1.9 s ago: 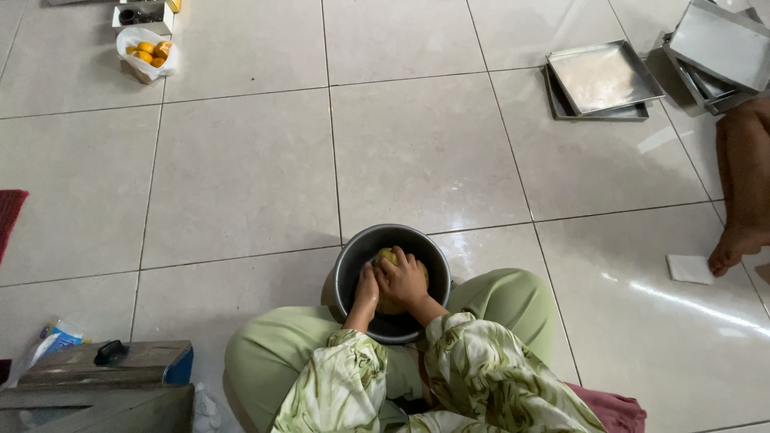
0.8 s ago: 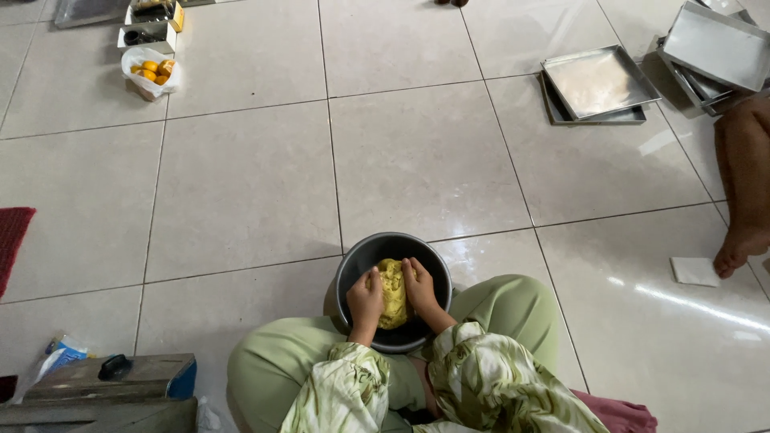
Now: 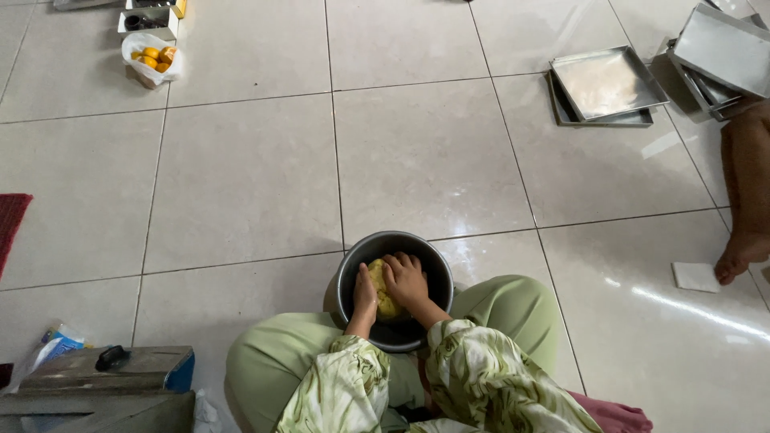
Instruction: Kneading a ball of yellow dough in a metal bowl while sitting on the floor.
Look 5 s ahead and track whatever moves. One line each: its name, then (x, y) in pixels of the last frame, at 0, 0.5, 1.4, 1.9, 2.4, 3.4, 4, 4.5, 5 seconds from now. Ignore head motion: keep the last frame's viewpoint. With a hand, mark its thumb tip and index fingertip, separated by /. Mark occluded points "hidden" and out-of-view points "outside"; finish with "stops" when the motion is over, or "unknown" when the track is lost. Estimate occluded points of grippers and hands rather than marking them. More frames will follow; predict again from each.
left hand: (362, 263)/(369, 268) (384, 261)/(377, 263) (403, 274)/(388, 275) (363, 268)/(366, 266) (346, 264)/(342, 255) stops
right hand: (383, 266)/(385, 259) (389, 266)/(388, 260) (405, 271)/(401, 275) (379, 278)/(378, 271) (380, 274)/(382, 269) (381, 309)/(382, 287) (376, 288)/(378, 276) (363, 278)/(366, 269) (388, 317)/(377, 292)

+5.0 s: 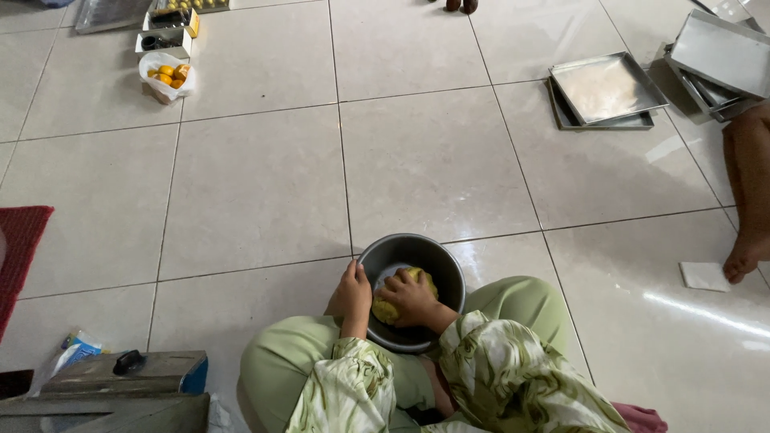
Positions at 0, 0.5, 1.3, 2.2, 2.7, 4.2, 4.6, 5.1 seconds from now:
ball of yellow dough: (403, 296) (393, 295) (410, 300) (407, 301) (409, 302) (404, 278) (404, 288) (406, 280)
right hand: (396, 320)/(385, 295) (397, 302)/(401, 270) (397, 279)/(401, 273) (386, 278)/(396, 278) (388, 291)/(400, 280) (375, 285)/(380, 271) (381, 310)/(377, 289) (376, 296)/(377, 274)

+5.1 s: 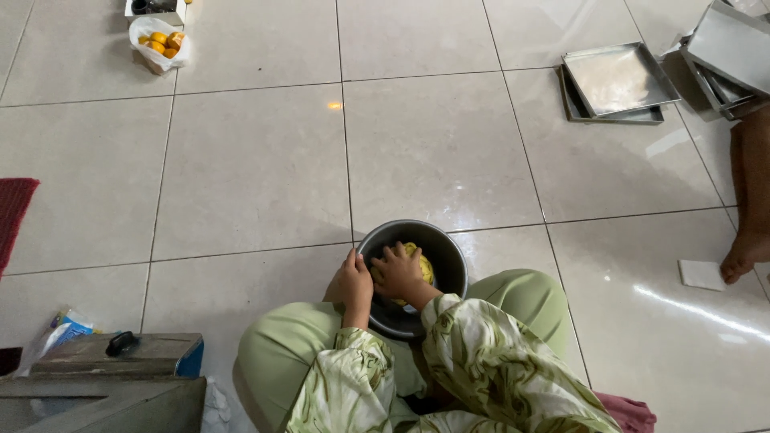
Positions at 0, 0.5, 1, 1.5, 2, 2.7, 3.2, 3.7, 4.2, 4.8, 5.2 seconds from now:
ball of yellow dough: (408, 269) (411, 289) (401, 268) (400, 264) (406, 268) (404, 273) (404, 277) (408, 283) (412, 272) (408, 272) (408, 262)
right hand: (378, 284)/(378, 262) (400, 287)/(407, 277) (398, 296)/(394, 275) (390, 290)/(390, 277) (373, 277)/(377, 257) (375, 271)/(382, 255) (376, 274)/(383, 259) (398, 309)/(391, 283) (409, 281)/(412, 257) (392, 286)/(392, 269) (377, 263)/(385, 255)

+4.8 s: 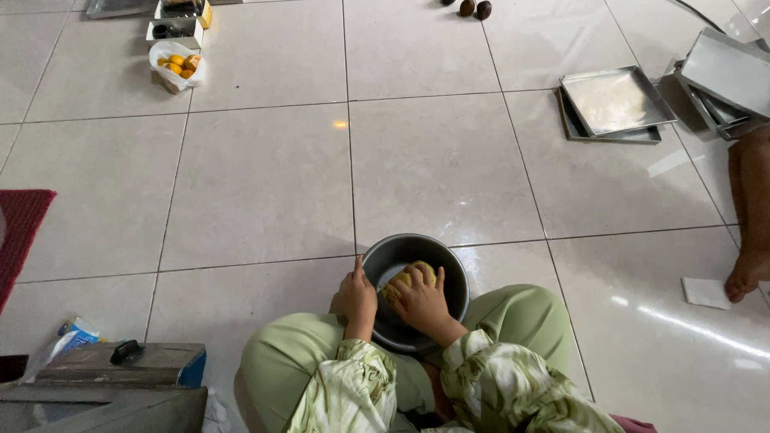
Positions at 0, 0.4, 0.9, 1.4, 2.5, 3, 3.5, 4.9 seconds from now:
left hand: (360, 274)/(358, 256) (360, 274)/(357, 256) (361, 275)/(360, 254) (360, 278)/(359, 255) (355, 285)/(354, 262) (417, 294)/(416, 278) (427, 280)/(416, 264) (410, 297)/(397, 285)
right hand: (394, 300)/(394, 283) (380, 277)/(388, 270) (387, 306)/(389, 285) (390, 317)/(388, 289) (400, 304)/(406, 286) (405, 319)/(403, 301) (447, 280)/(444, 247) (447, 279)/(443, 246)

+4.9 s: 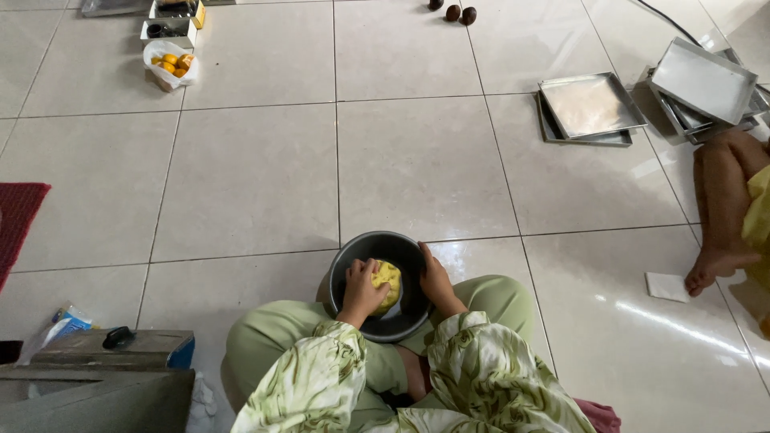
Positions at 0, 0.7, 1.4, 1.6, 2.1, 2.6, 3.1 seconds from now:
left hand: (387, 288)/(375, 276) (400, 270)/(388, 258) (406, 280)/(404, 259) (406, 282)/(391, 263) (407, 284)/(387, 264) (393, 291)/(393, 282) (405, 301)/(408, 284)

